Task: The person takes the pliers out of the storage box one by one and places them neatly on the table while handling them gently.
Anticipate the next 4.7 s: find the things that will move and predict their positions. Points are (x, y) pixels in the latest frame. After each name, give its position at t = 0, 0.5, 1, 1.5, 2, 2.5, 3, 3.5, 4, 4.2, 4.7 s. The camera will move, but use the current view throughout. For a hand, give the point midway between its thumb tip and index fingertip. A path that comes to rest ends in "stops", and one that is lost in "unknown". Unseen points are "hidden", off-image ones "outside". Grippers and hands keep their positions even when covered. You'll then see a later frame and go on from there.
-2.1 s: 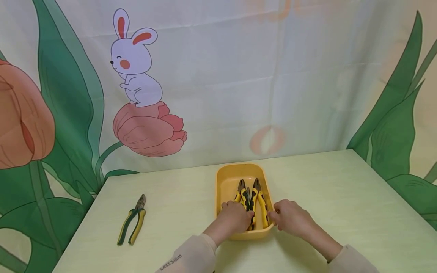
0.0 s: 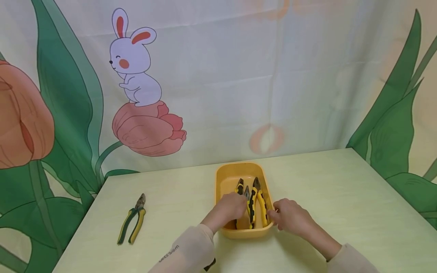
yellow and black combination pliers: (239, 190) (239, 190) (239, 189) (239, 188) (240, 187) (241, 187) (241, 188) (242, 188) (242, 186) (241, 184) (237, 178)

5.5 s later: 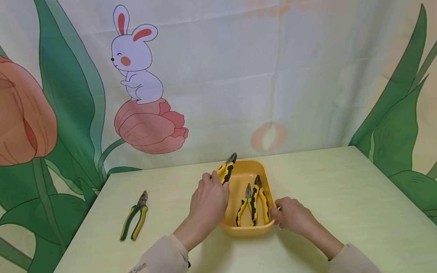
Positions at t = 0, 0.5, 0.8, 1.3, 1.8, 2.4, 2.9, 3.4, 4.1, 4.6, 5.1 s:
yellow and black combination pliers: (225, 171) (217, 169) (209, 168) (197, 166) (183, 169) (169, 169) (161, 169) (159, 175) (165, 190) (165, 197) (165, 199)
left hand: (217, 173) (209, 173) (202, 173) (191, 172) (178, 173) (166, 173) (158, 173) (157, 182) (162, 193) (164, 198) (163, 200)

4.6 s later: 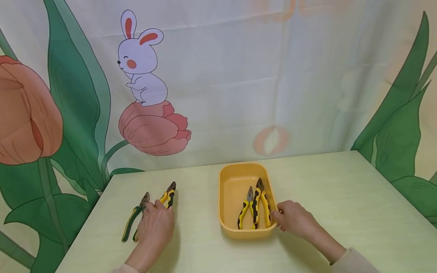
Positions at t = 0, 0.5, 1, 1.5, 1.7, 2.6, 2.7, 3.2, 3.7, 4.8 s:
left hand: (166, 200) (165, 201) (167, 202) (169, 202) (169, 203) (169, 201) (168, 201) (169, 203) (169, 207) (170, 208)

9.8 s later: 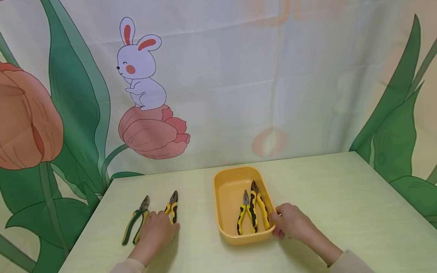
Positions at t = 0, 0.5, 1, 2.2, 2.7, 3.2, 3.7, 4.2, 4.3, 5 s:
left hand: (172, 214) (176, 209) (191, 201) (231, 197) (245, 204) (252, 209) (251, 206) (252, 205) (253, 205) (252, 210)

